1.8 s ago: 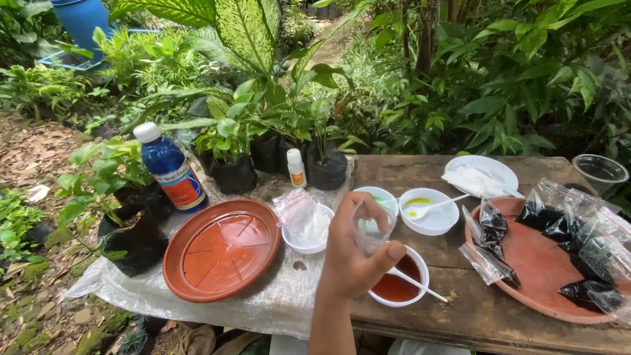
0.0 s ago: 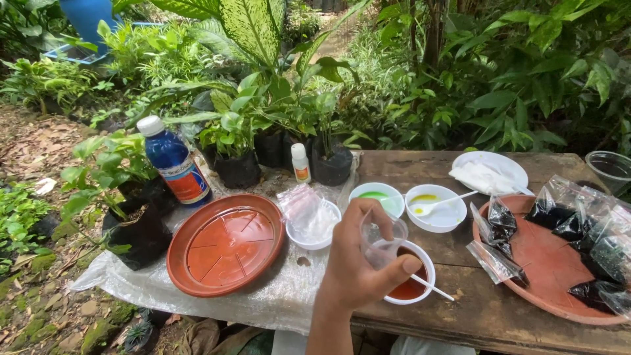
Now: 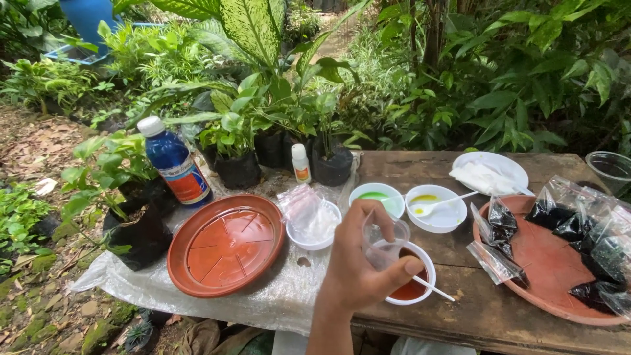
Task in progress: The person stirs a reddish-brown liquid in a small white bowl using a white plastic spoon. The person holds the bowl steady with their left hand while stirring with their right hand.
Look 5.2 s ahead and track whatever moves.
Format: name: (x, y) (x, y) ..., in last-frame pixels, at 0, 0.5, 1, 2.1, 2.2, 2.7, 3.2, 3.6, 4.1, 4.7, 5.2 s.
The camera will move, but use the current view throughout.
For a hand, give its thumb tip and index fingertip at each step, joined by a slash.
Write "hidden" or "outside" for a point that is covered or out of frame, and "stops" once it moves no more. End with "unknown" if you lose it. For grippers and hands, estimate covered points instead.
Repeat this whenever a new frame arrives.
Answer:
white plastic spoon: (420, 281) (420, 281) (420, 281) (421, 237) (421, 237) (421, 229) (396, 179) (378, 194) (409, 224) (413, 227) (414, 226)
small clear plastic bag: (385, 242) (393, 241) (366, 242) (359, 247) stops
left hand: (415, 261)/(388, 228) (428, 265)/(395, 232) (395, 258)/(374, 236) (377, 255)/(368, 242) (378, 255)/(368, 243) (381, 261)/(369, 245) (387, 267)/(372, 243) (385, 267)/(370, 246) (377, 259)/(368, 247) stops

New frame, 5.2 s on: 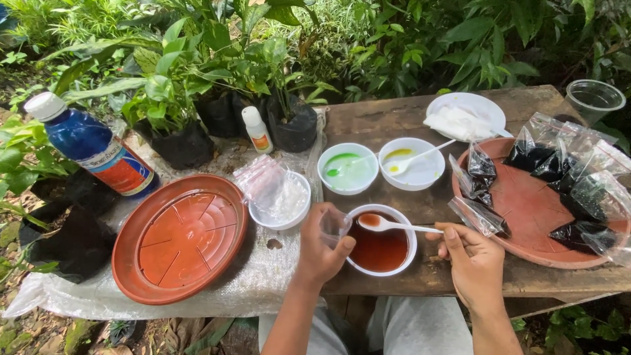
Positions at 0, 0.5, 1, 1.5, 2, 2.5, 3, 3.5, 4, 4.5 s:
white plastic spoon: (399, 226) (400, 225) (399, 220) (371, 234) (402, 221) (395, 230) (397, 228) (397, 227) (397, 226) (399, 219)
left hand: (354, 236)/(343, 222) (356, 243)/(341, 222) (364, 248)/(342, 220) (366, 251)/(343, 219) (351, 240)/(341, 223) (359, 236)/(338, 215) (353, 230)/(338, 218) (352, 230)/(338, 219) (355, 230)/(339, 218) (359, 235)/(342, 218)
right hand: (447, 228)/(436, 224) (450, 228)/(439, 226) (459, 234)/(451, 224) (421, 262)/(413, 250) (455, 228)/(447, 224) (441, 230)/(430, 229) (443, 231)/(432, 229) (444, 232)/(434, 230) (446, 232)/(435, 229) (462, 231)/(451, 224)

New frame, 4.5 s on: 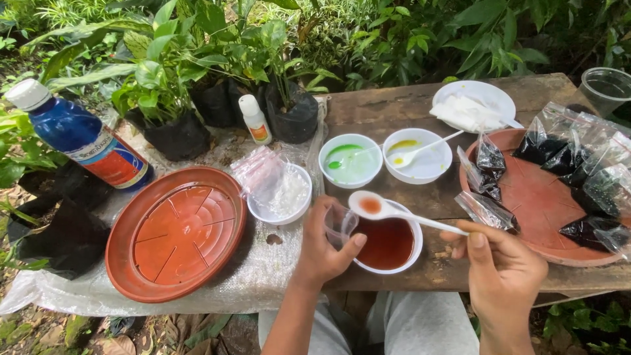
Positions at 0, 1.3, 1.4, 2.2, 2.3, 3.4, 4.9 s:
white plastic spoon: (404, 216) (401, 228) (401, 227) (403, 234) (403, 234) (402, 230) (403, 223)
small clear plastic bag: (339, 225) (330, 221) (332, 221) (329, 221) (327, 221) (327, 220) (325, 251)
left hand: (362, 233)/(343, 215) (349, 227)/(337, 210) (350, 226)/(337, 210) (346, 219)/(336, 215) (346, 219)/(336, 214) (347, 220)/(334, 212) (353, 252)/(335, 237)
right hand: (471, 230)/(459, 222) (454, 226)/(440, 228) (451, 228)/(439, 226) (448, 233)/(436, 230) (448, 234)/(437, 231) (455, 232)/(443, 227) (451, 231)/(437, 227)

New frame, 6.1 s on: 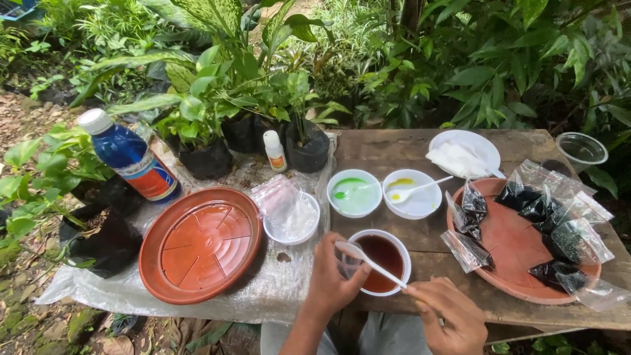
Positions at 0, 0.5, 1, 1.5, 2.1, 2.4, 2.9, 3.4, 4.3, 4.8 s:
white plastic spoon: (373, 264) (394, 256) (396, 254) (395, 251) (371, 260) (362, 266) (400, 253) (400, 256) (397, 253) (363, 265)
small clear plastic bag: (348, 258) (331, 255) (331, 252) (333, 255) stops
left hand: (370, 265)/(348, 247) (348, 256)/(339, 249) (349, 258)/(339, 246) (353, 263)/(341, 249) stops
right hand: (419, 297)/(410, 286) (440, 261)/(428, 258) (435, 261)/(424, 258) (439, 262)/(428, 258) (413, 288)/(407, 278) (403, 303)/(394, 291) (448, 262)/(438, 258) (440, 266)/(431, 261) (443, 271)/(435, 263) (409, 295)/(402, 281)

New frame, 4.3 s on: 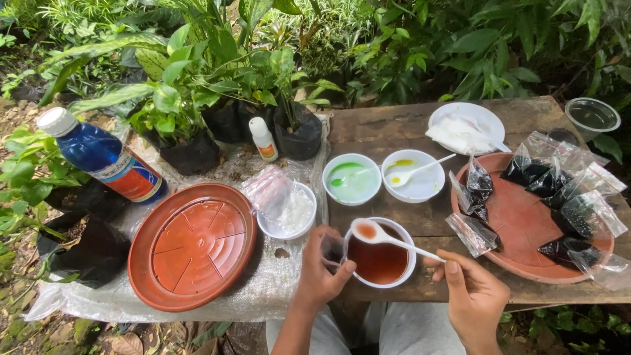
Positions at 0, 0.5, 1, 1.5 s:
white plastic spoon: (398, 243) (363, 261) (399, 241) (401, 238)
right hand: (449, 259)/(439, 250) (415, 293)/(406, 276) (450, 243)/(435, 244) (445, 244)/(433, 242)

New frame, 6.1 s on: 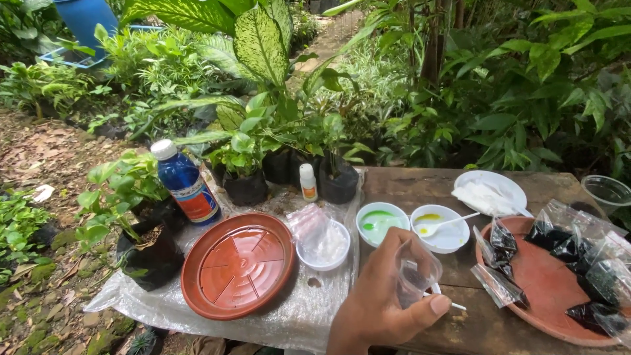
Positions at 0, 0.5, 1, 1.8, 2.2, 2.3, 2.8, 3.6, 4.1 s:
white plastic spoon: (439, 300) (439, 300) (439, 300) (413, 264) (418, 263) (420, 262) (418, 243) (402, 236) (425, 264)
small clear plastic bag: (416, 273) (410, 272) (366, 272) (361, 270) (366, 276) stops
left hand: (443, 295)/(423, 265) (438, 297)/(418, 267) (389, 284)/(376, 266) (380, 274)/(366, 264) (388, 285)/(369, 269) (388, 286)/(370, 269) (392, 287)/(374, 269) (388, 287)/(370, 267) (387, 284)/(372, 271)

